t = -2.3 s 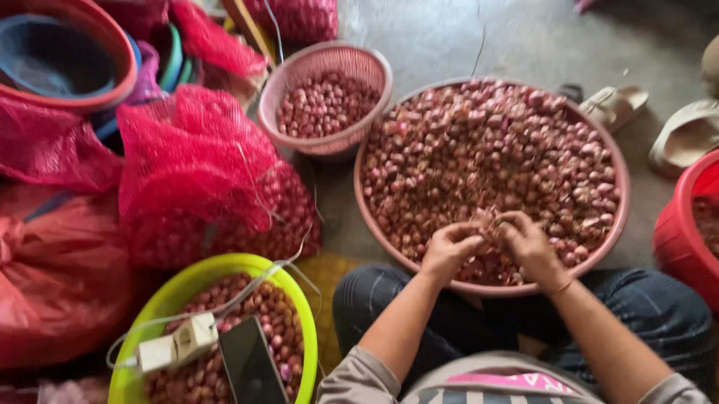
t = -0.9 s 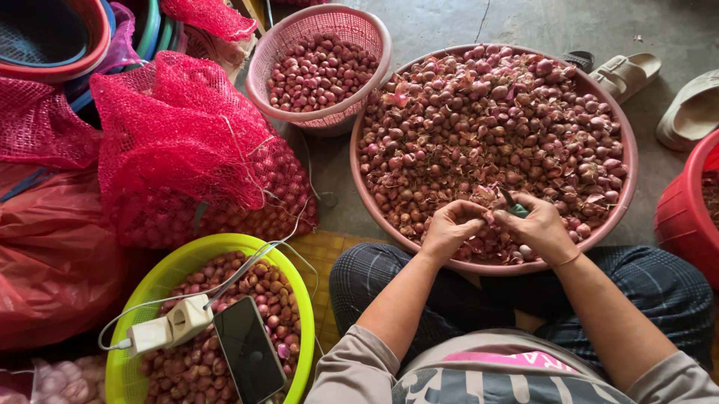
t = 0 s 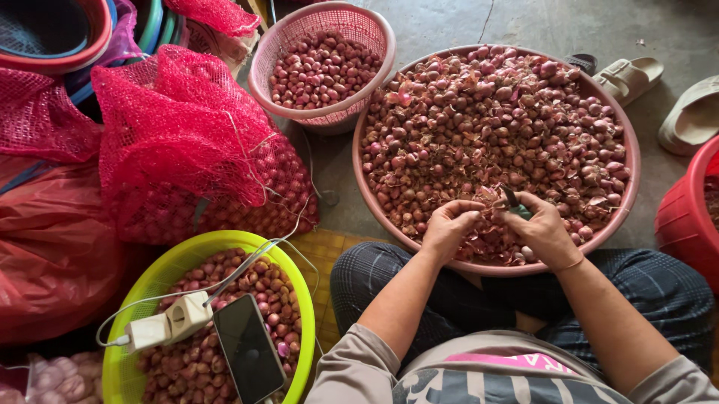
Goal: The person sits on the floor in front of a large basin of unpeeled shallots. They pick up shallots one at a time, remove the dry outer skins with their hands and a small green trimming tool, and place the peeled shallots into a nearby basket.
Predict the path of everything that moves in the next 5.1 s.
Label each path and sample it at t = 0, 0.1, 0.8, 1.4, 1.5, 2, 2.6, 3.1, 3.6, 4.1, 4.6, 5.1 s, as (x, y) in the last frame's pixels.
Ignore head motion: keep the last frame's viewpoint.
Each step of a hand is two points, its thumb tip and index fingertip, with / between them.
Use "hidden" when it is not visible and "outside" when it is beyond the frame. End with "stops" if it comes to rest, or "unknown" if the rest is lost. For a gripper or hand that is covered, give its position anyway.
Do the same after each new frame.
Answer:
small green-handled knife: (518, 206) (515, 209) (463, 111) (495, 198) (495, 198) (492, 204) (500, 204) (505, 203) (529, 226) (553, 249) (527, 209) (512, 214)
left hand: (479, 211)/(482, 204) (484, 215)/(486, 209) (472, 195)/(476, 194) (474, 208)/(474, 202) (474, 210)/(475, 206) (476, 215)/(476, 207) (477, 217)/(477, 212) (473, 213)/(480, 208) (487, 232)/(491, 227) (519, 257)/(517, 249) (487, 204)/(488, 200) (485, 208)/(483, 202)
right hand: (501, 213)/(497, 206) (499, 217)/(496, 207) (453, 128)/(452, 101) (481, 210)/(480, 202) (480, 209)/(478, 204) (482, 209)/(483, 202) (486, 212)/(486, 208) (489, 210)/(487, 212) outside (537, 251)/(536, 233) (509, 211)/(512, 194) (503, 218)/(502, 201)

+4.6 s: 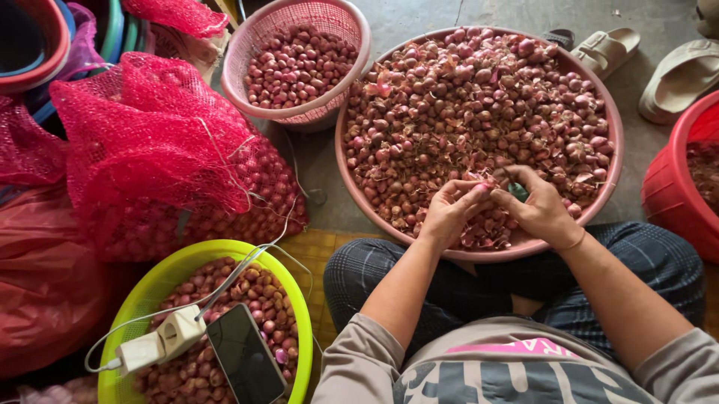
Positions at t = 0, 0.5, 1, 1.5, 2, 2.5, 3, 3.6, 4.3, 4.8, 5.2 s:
small green-handled knife: (516, 191) (501, 197) (500, 188) (496, 192) hidden hidden hidden (495, 197) (506, 194) (528, 173) (547, 187)
small purple shallot: (484, 189) (477, 189) (476, 185) (477, 190) (477, 189) (476, 188) (474, 189) (471, 193) (480, 195) (502, 177) hidden
left hand: (476, 189)/(477, 185) (474, 192)/(472, 187) (479, 197)/(467, 180) (476, 199)/(473, 185) (474, 195)/(470, 175) (472, 197)/(471, 182) (475, 197)/(469, 181) (473, 194)/(470, 192) (480, 199)/(477, 187) (484, 201)/(479, 194) (470, 194)/(471, 193)
right hand: (498, 194)/(500, 177) (492, 201)/(490, 185) (498, 185)/(493, 177) (497, 196)/(490, 182) (501, 191)/(488, 182) (494, 192)/(483, 179) (492, 196)/(483, 183) (476, 205)/(473, 193) (489, 197)/(491, 165) (508, 174)/(509, 163) (536, 194)/(549, 176)

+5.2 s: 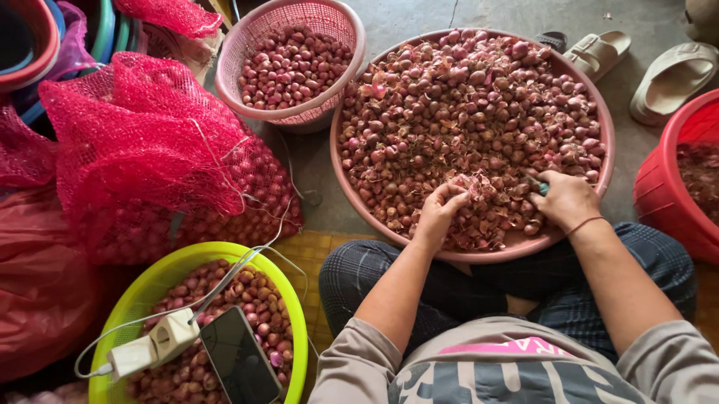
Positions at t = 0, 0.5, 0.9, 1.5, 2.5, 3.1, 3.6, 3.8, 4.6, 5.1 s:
small green-handled knife: (540, 187) (504, 189) (486, 195) (491, 201) (509, 192) (509, 197) (508, 197) (500, 194) (447, 177) (417, 183)
left hand: (465, 195)/(466, 194) (482, 203)/(479, 190) (475, 199)/(469, 190) (478, 201)/(471, 193) (487, 209)/(485, 198) (476, 198)/(480, 205) (468, 194)/(478, 207) (463, 185)/(466, 189) (458, 174)/(462, 166) (436, 180)/(436, 178)
right hand: (530, 195)/(542, 177) (484, 194)/(484, 191) (491, 201)/(486, 180) (486, 202)/(485, 190) (488, 196)/(489, 195) (490, 206)/(486, 198) (487, 207)/(488, 171) (481, 196)/(481, 176) (482, 167)/(495, 125) (476, 165)/(476, 164)

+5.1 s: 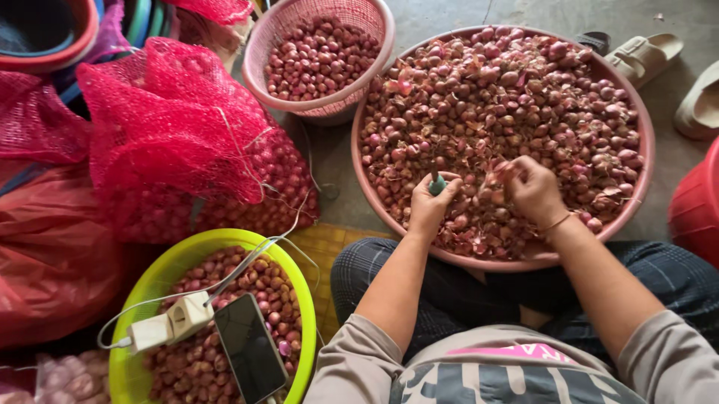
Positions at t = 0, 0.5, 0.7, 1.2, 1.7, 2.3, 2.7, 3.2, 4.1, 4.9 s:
small green-handled knife: (437, 183) (471, 191) (479, 196) (444, 188) (419, 183) (436, 182) (476, 197) (465, 188) (539, 155) (504, 203)
handful of dry shallot skins: (500, 180) (516, 177) (522, 177) hidden hidden hidden hidden hidden hidden hidden
small purple shallot: hidden hidden hidden hidden hidden (548, 194) (504, 199) hidden hidden hidden
left hand: (456, 182)/(457, 179) (492, 195)/(496, 182) (509, 205)/(505, 196) (469, 191)/(464, 188) (441, 178)/(439, 176) (460, 186)/(458, 184) (502, 202)/(501, 199) (491, 191)/(491, 190) (493, 199)/(491, 197) (490, 201)/(487, 195)
right hand: (500, 169)/(500, 168) (521, 155)/(513, 163) (531, 144)/(516, 152) outside (495, 193)/(474, 174) (546, 193)/(542, 189) (511, 200)/(508, 191) (715, 197)/outside (553, 135)/(537, 139) (506, 209)/(499, 195)

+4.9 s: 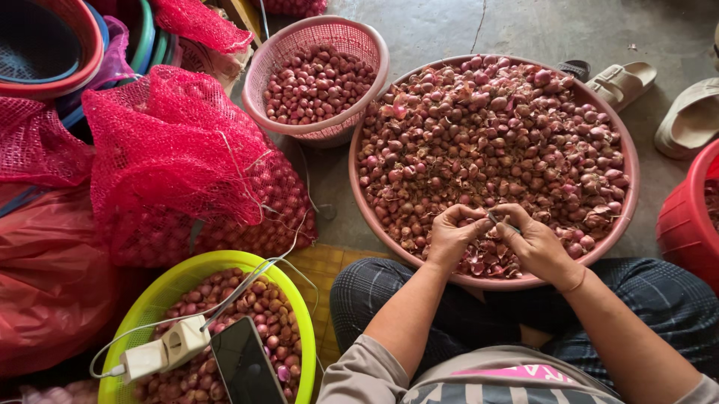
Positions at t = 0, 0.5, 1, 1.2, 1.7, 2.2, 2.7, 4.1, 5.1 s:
small green-handled knife: (498, 221) (511, 226) (490, 234) (502, 222) (512, 222) (505, 224) (499, 225) (511, 229) (514, 213)
small purple shallot: (485, 220) (492, 219) (470, 220) (473, 222) (487, 221) (487, 216) (482, 217) (482, 215) (490, 219)
left hand: (485, 220)/(481, 214) (492, 222)/(489, 216) (465, 209)/(470, 204) (465, 206)/(468, 200) (480, 214)/(489, 219) (477, 211)/(481, 208) (479, 212)/(480, 211) (482, 220)/(476, 206) (488, 223)/(488, 205)
right hand: (501, 228)/(493, 214) (508, 218)/(504, 199) (476, 236)/(480, 213) (491, 223)/(490, 217) (494, 223)/(498, 216) (504, 220)/(496, 201) (492, 225)/(492, 211) (511, 220)/(498, 212) (496, 212)/(500, 212)

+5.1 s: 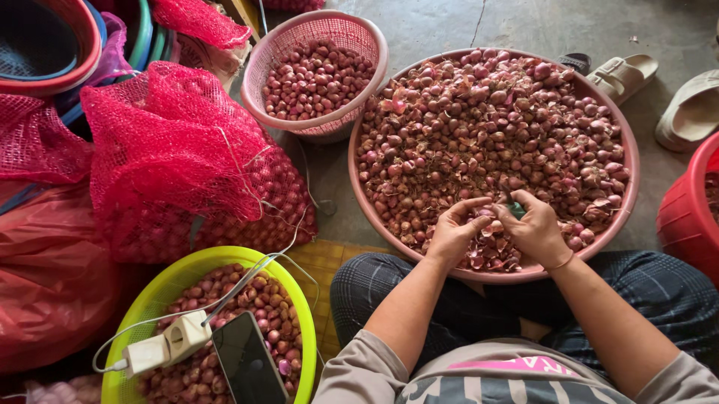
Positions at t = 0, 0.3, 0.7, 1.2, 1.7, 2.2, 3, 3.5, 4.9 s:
small green-handled knife: (515, 208) (520, 208) (514, 209) (673, 195) (611, 210) (525, 216) (509, 216) (503, 220) (521, 219)
left hand: (488, 218)/(488, 199) (489, 221)/(487, 201) (486, 218)/(486, 205) (474, 203)/(472, 203) (494, 220)/(495, 221) (494, 212)/(498, 214) (487, 213)/(491, 210) (484, 209)/(487, 213) (497, 228)/(492, 212)
right hand: (497, 207)/(500, 207) (502, 214)/(501, 208) (497, 213)/(496, 212) (621, 196)/(627, 191) (586, 214)/(591, 196) (502, 217)/(501, 211) (507, 225)/(502, 207) (499, 220)/(497, 214) (503, 223)/(501, 213)

